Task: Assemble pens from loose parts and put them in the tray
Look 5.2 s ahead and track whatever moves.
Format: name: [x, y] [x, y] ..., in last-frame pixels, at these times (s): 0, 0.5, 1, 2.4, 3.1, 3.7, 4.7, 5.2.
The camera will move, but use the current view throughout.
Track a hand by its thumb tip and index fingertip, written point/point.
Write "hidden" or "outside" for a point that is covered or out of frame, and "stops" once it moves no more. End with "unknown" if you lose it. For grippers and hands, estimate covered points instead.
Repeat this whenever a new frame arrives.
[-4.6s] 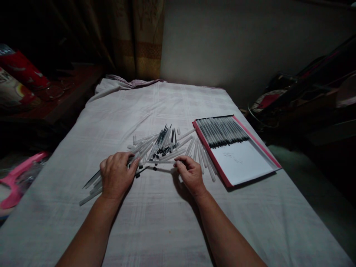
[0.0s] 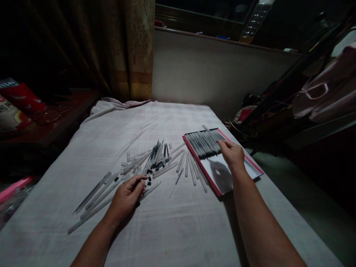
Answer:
translucent pen barrel: hidden hidden hidden hidden [138, 185] [143, 182] [148, 179] [138, 179]
thin black ink refill: hidden hidden hidden [182, 147] [176, 153] [177, 170] [158, 173] hidden
left hand: [147, 182]/[147, 180] [147, 182]/[148, 181] [147, 182]/[148, 180] [149, 190]/[149, 188] [143, 182]/[139, 180] [144, 186]/[148, 178] [144, 186]/[147, 180] [139, 179]/[138, 174]
right hand: [218, 141]/[216, 142] [212, 143]/[212, 144] [214, 143]/[213, 142] [193, 157]/[193, 159] [189, 162]/[189, 164] [197, 158]/[197, 161] [164, 176]/[158, 171] [150, 183]/[149, 183]

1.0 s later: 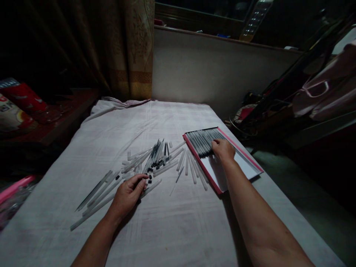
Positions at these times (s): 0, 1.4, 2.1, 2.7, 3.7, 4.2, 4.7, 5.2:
translucent pen barrel: hidden hidden [138, 182] [144, 180] [149, 177] [138, 177] [146, 177] [153, 180]
thin black ink refill: hidden [182, 146] [176, 151] [177, 168] [158, 171] hidden hidden hidden
small black end plug: hidden hidden hidden hidden hidden hidden [164, 172] [175, 172]
left hand: [147, 180]/[148, 178] [150, 188]/[150, 186] [144, 180]/[139, 178] [145, 184]/[148, 176] [145, 184]/[147, 178] [139, 177]/[139, 172] [145, 184]/[149, 178] [147, 187]/[152, 179]
right hand: [214, 142]/[213, 141] [193, 155]/[193, 158] [189, 160]/[189, 162] [197, 156]/[196, 159] [164, 174]/[159, 169] [150, 181]/[150, 181] [166, 173]/[164, 172] [174, 174]/[174, 172]

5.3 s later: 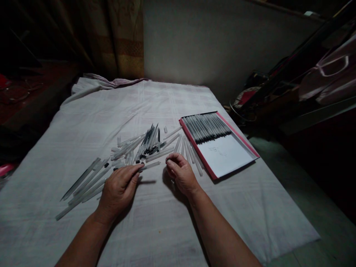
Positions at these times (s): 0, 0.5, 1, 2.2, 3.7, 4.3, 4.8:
translucent pen barrel: [145, 168] [148, 167] [149, 170] [149, 170] [153, 170] [153, 169] [157, 159]
small black end plug: [167, 159] [163, 164] [163, 167] [162, 168] hidden hidden hidden
left hand: [138, 175]/[144, 167] [140, 176]/[144, 167] [140, 177]/[147, 169] [142, 177]/[146, 170] [144, 178]/[150, 170] [146, 178]/[151, 170] [114, 164]/[116, 161]
right hand: [167, 162]/[169, 159] [161, 167]/[163, 163] [163, 167]/[165, 175] [163, 169]/[162, 169] [164, 165]/[167, 174] [161, 165]/[161, 166] [169, 159]/[170, 159]

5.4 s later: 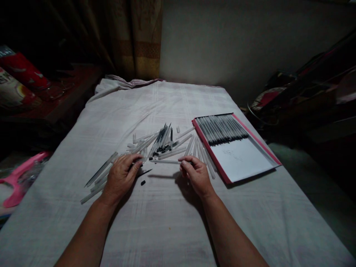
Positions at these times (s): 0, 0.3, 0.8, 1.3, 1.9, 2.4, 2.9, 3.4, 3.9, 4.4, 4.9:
translucent pen barrel: [167, 162] [165, 162] [166, 169] [167, 170] [165, 168] [165, 168] [182, 146] [223, 124] [222, 126] hidden hidden
clear pen cap: [140, 159] [145, 162] [153, 170] [155, 171] [152, 167] [152, 169] [169, 142] hidden hidden hidden hidden
left hand: [140, 162]/[141, 158] [144, 164]/[146, 161] [154, 170]/[157, 170] [156, 172]/[157, 172] [155, 169]/[155, 162] [151, 168]/[150, 178] [145, 161]/[149, 163] [148, 163]/[151, 166] [149, 163]/[151, 166] [143, 162]/[147, 166] [145, 162]/[149, 167]
right hand: [180, 162]/[178, 163] [179, 162]/[177, 162] [176, 169]/[172, 169] [176, 171]/[173, 171] [177, 169]/[173, 169] [177, 169]/[173, 169] [195, 149]/[187, 147] [229, 128]/[228, 125] [228, 130]/[225, 128] [181, 142]/[177, 139] [187, 143]/[183, 143]

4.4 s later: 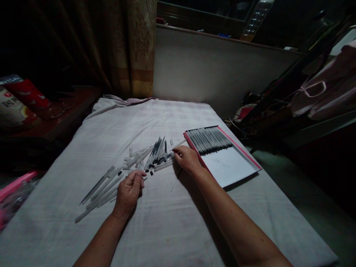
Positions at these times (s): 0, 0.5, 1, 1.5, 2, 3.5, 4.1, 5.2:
translucent pen barrel: [166, 165] [168, 164] [163, 160] [156, 172] [152, 168] [147, 167] [147, 168] [152, 170]
thin black ink refill: hidden [168, 148] [168, 148] [168, 148] [168, 149] [155, 162] hidden hidden
left hand: [141, 173]/[145, 178] [143, 174]/[146, 178] [146, 175]/[147, 173] [150, 179]/[151, 175] [146, 176]/[147, 169] [139, 175]/[142, 169] [139, 174]/[143, 169] [144, 177]/[147, 172]
right hand: [175, 153]/[172, 151] [180, 154]/[177, 154] [174, 157]/[171, 156] [165, 167]/[162, 163] [172, 159]/[172, 156] [158, 166]/[153, 158] [158, 169]/[157, 169] [163, 166]/[162, 169]

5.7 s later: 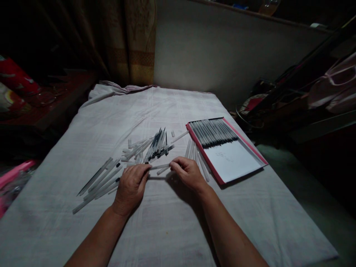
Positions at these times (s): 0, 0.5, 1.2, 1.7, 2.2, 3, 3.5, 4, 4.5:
translucent pen barrel: [156, 167] [159, 169] [159, 169] [159, 169] [159, 168] [160, 169] [166, 160] [170, 158] [172, 159]
clear pen cap: hidden hidden hidden hidden hidden hidden hidden [136, 155] [147, 164]
left hand: [147, 172]/[151, 168] [149, 173]/[153, 168] [149, 173]/[153, 169] [150, 174]/[153, 169] [149, 174]/[152, 169] [150, 174]/[153, 169] [136, 157]/[133, 158] [141, 156]/[139, 156] [153, 165]/[146, 161]
right hand: [170, 163]/[170, 169] [173, 167]/[172, 174] [175, 169]/[172, 169] [174, 169]/[171, 167] [174, 169]/[170, 166] [173, 167]/[170, 169] [180, 162]/[178, 162] [184, 160]/[182, 158] [186, 160]/[184, 159]

